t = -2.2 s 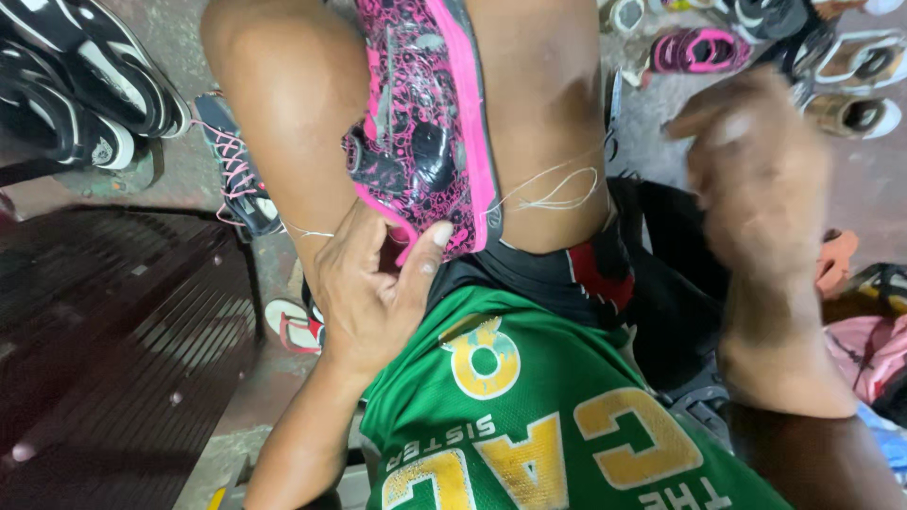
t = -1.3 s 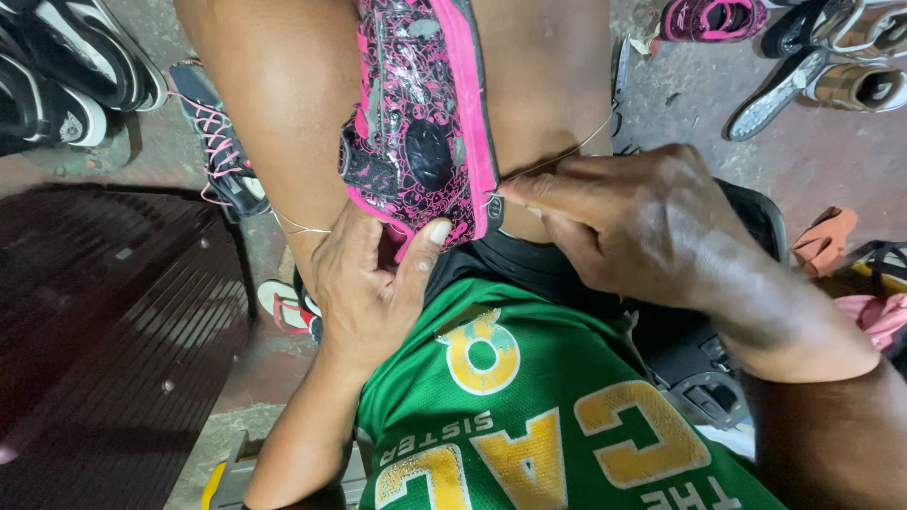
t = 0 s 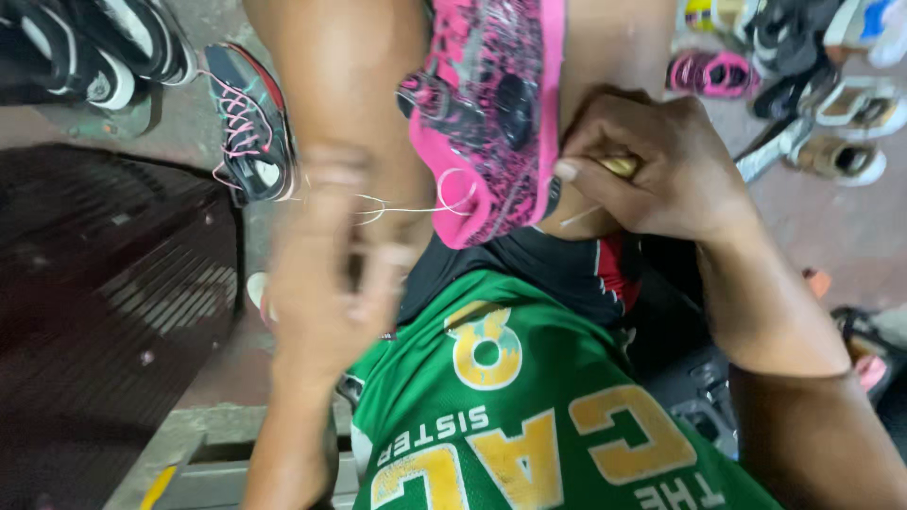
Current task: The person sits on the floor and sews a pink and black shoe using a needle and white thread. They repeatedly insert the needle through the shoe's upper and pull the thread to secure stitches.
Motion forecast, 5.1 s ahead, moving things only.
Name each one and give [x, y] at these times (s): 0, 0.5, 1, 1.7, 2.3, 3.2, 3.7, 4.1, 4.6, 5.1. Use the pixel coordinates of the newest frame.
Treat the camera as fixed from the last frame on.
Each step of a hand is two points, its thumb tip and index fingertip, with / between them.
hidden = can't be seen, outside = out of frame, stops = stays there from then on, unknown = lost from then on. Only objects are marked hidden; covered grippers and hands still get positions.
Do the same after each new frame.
pink and black patterned shoe: [490, 113] [500, 119] [483, 105] [477, 104] [480, 109] [519, 59] [504, 77] [494, 71] [504, 102] [480, 104]
sewing awl needle with yellowish handle: [612, 166] [620, 161] [612, 161] [555, 178] [561, 163] [610, 187] [654, 216] [652, 207] [649, 195] [565, 189]
white thread: [418, 208] [349, 188] [429, 216] [531, 176] [568, 208] [599, 166] [577, 215] [616, 143] [598, 185] [353, 204]
left hand: [378, 235]/[338, 186] [240, 200]/[192, 165] [375, 221]/[394, 227] [445, 194]/[422, 204] [459, 194]/[435, 204] [571, 170]/[574, 158] [574, 231]/[601, 106] [591, 241]/[553, 82] [439, 201]/[440, 166] [266, 212]/[236, 280]
right hand: [562, 171]/[577, 159] [581, 167]/[588, 158] [571, 163]/[569, 157] [549, 183]/[559, 172] [555, 178]/[589, 145] [587, 223]/[614, 170] [604, 227]/[601, 206] unknown

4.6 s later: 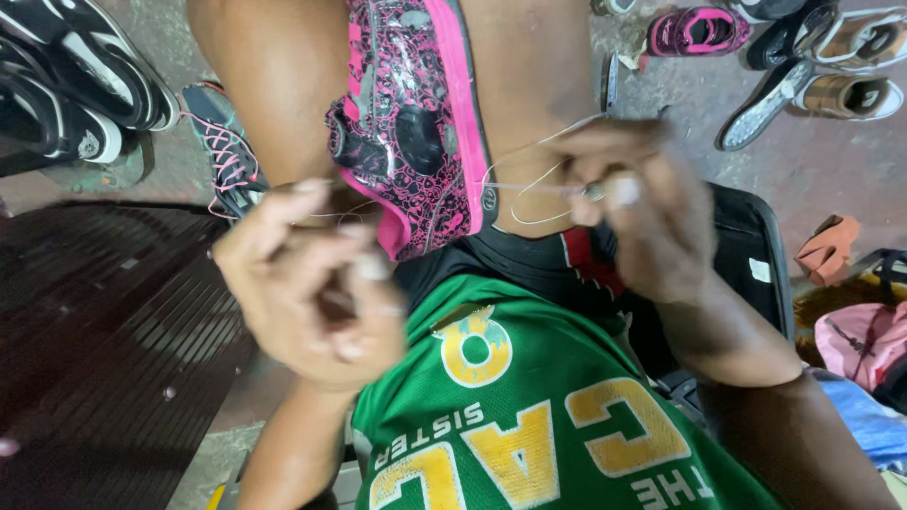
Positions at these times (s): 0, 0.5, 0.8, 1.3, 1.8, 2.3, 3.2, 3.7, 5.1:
pink and black patterned shoe: [414, 127] [407, 126] [408, 133] [409, 128] [404, 95] [396, 98] [383, 122] [393, 118] [389, 126]
sewing awl needle with yellowish handle: [588, 191] [511, 194] [520, 196] [537, 188] [476, 208] [496, 177] [477, 186] [499, 186] [463, 181]
white thread: [527, 191] [321, 231] [342, 218] [371, 217] [492, 117] [305, 212] [441, 145] [469, 148] [310, 227]
left hand: [371, 230]/[357, 201] [236, 251]/[217, 319] [312, 234]/[292, 223] [360, 220]/[334, 264] [390, 215]/[380, 206] [232, 202]/[224, 205] [374, 213]/[295, 176] [379, 221]/[343, 192] [270, 196]/[266, 183]
right hand: [602, 187]/[570, 147] [445, 236]/[473, 153] [479, 254]/[495, 123] [517, 201]/[533, 184] [426, 205]/[459, 202] [415, 240]/[470, 163] [432, 207]/[471, 167] [454, 202]/[494, 151] [429, 203]/[432, 152]

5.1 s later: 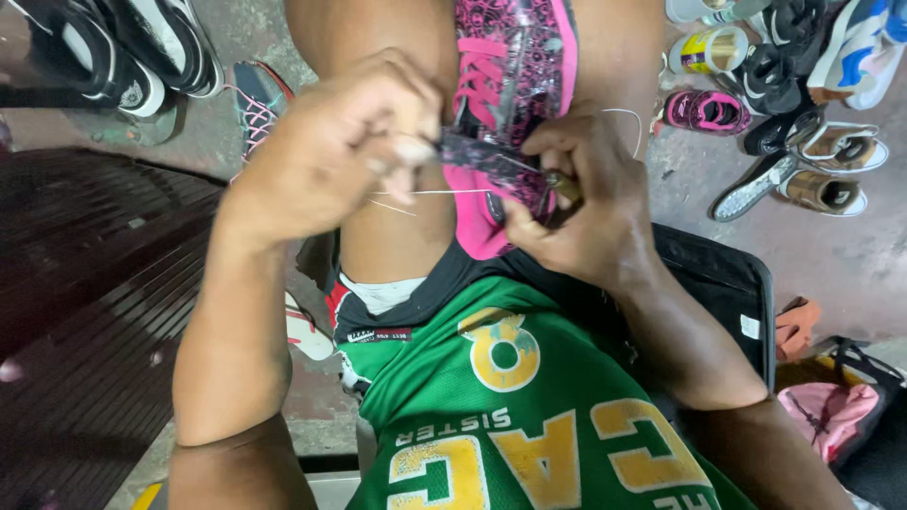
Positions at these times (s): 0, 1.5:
sewing awl needle with yellowish handle: [558, 183] [657, 107]
white thread: [432, 193] [460, 209]
left hand: [407, 157]/[404, 145] [427, 168]/[435, 120]
right hand: [515, 199]/[542, 151] [608, 193]/[625, 158]

